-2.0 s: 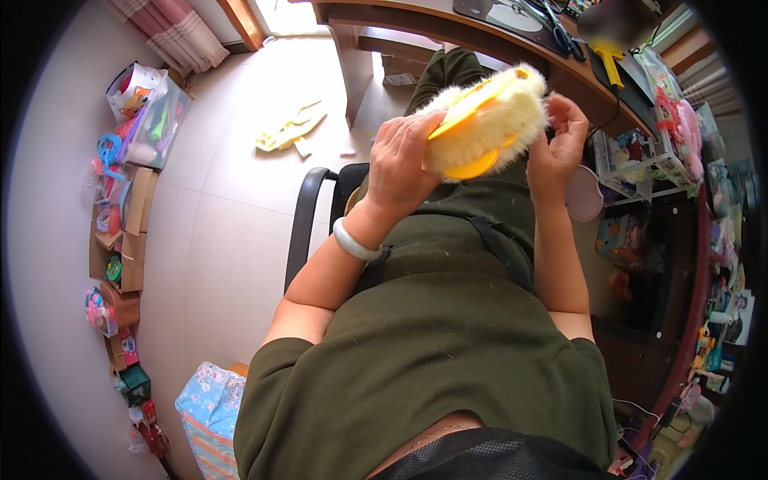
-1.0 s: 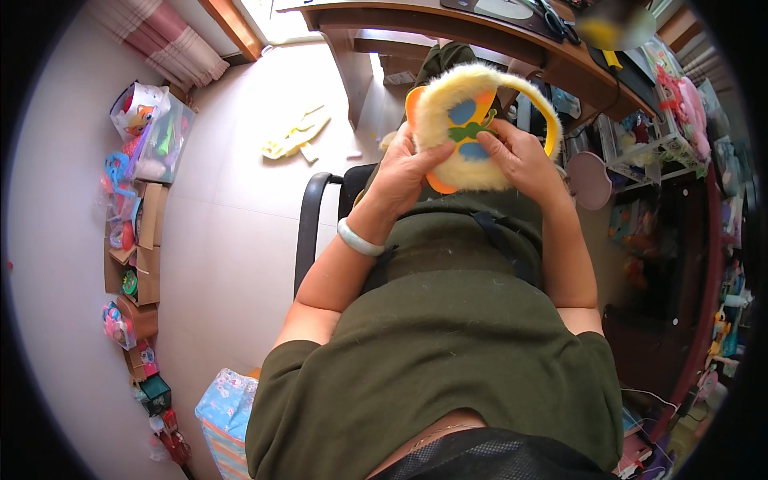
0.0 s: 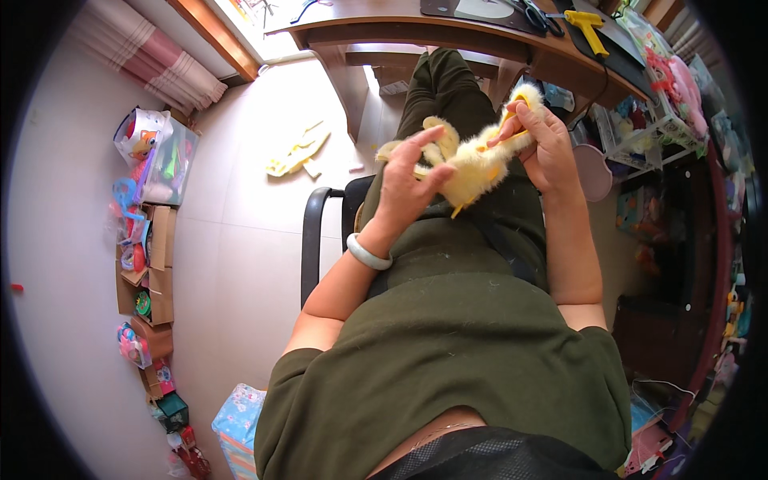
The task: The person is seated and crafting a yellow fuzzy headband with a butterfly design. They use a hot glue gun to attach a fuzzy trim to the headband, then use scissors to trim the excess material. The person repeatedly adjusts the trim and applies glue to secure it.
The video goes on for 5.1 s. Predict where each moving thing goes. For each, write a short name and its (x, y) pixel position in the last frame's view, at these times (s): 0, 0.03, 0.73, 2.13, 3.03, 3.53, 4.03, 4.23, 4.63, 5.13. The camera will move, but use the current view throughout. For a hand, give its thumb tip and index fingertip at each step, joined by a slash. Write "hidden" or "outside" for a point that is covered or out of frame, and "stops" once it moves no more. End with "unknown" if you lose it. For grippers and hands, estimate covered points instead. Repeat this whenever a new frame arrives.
yellow fuzzy butterfly craft with loop band: (478, 164) (480, 164) (478, 155) (447, 154) (478, 152) (493, 154) (493, 137) (499, 130) (498, 145) (478, 127)
left hand: (456, 170)/(434, 129) (465, 180)/(444, 135) (457, 186)/(462, 153) (436, 157)/(393, 102) (430, 159)/(415, 141) (450, 181)/(447, 175) (447, 177)/(444, 160) (460, 175)/(427, 131) (468, 194)/(445, 129) (454, 171)/(439, 162)
right hand: (525, 105)/(508, 108) (523, 105)/(507, 108) (498, 117)/(483, 116) (473, 170)/(479, 129) (503, 150)/(508, 120) (533, 157)/(502, 128) (503, 153)/(481, 127) (496, 157)/(480, 131) (498, 164)/(463, 146) (490, 153)/(471, 143)

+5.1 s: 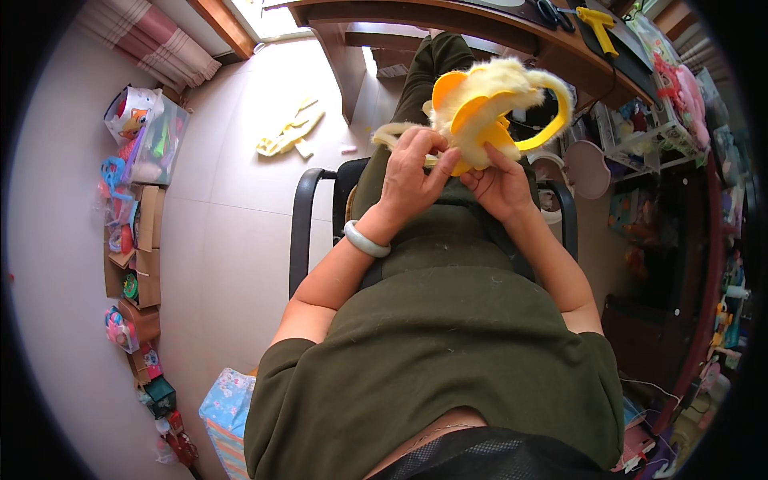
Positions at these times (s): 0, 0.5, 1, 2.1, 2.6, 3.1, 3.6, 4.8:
yellow fuzzy butterfly craft with loop band: (482, 114) (465, 126) (462, 131) (481, 129) (468, 131) (466, 131) (472, 131) (463, 112)
left hand: (456, 157)/(441, 147) (453, 154)/(454, 151) (454, 157)/(450, 156) (458, 167)/(454, 165) (452, 156)/(449, 156) (455, 162)/(451, 160) (454, 161)/(454, 159) (442, 150)/(448, 140)
right hand: (493, 142)/(474, 130) (500, 157)/(490, 131) (481, 154)/(489, 128) (448, 148)/(454, 102) (504, 126)/(516, 96) (495, 130)/(511, 103) (461, 151)/(471, 104) (515, 108)/(501, 103)

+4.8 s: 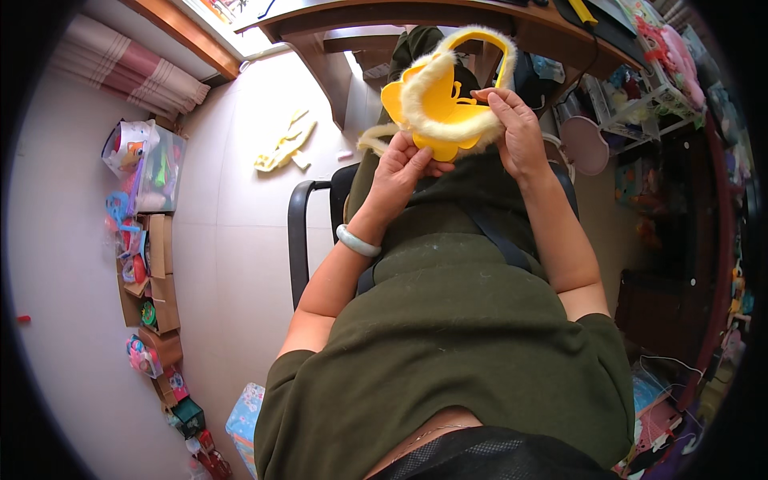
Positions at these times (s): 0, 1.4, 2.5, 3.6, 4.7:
yellow fuzzy butterfly craft with loop band: (442, 106) (424, 155) (420, 163) (323, 148) (383, 149)
pale yellow fuzzy trim strip: (374, 136) hidden hidden (411, 130) (468, 156)
left hand: (425, 148)/(431, 137) (444, 134)/(417, 119) (430, 124)/(426, 121) (276, 130)/(290, 122) (384, 123)/(387, 129)
right hand: (495, 94)/(481, 91) (430, 93)/(416, 93) (441, 118)/(419, 105) (434, 129)/(435, 131) (451, 119)/(455, 96)

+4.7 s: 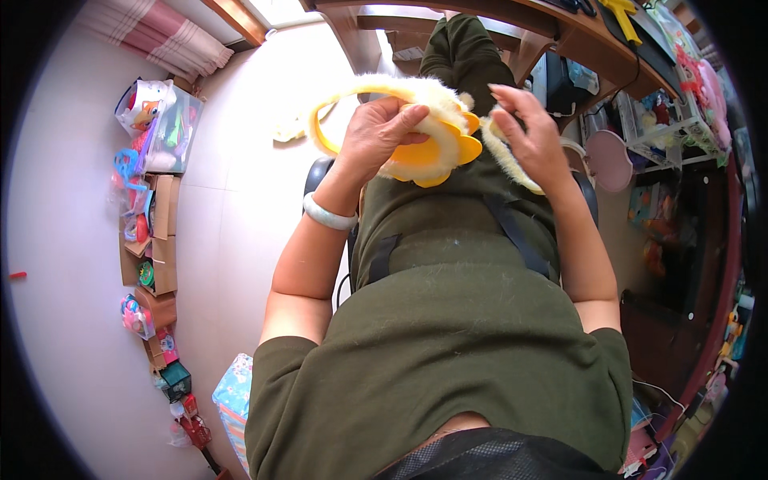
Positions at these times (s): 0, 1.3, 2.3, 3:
yellow fuzzy butterfly craft with loop band: (416, 132) (421, 141) (426, 141) (431, 140)
pale yellow fuzzy trim strip: (504, 154) (549, 159) stops
left hand: (422, 105)/(422, 113) (438, 136)/(432, 135) (432, 113)/(437, 123) (436, 122)/(447, 123)
right hand: (492, 113)/(497, 90) (436, 115)/(435, 116) (436, 114)/(441, 112) (433, 111)/(446, 92)

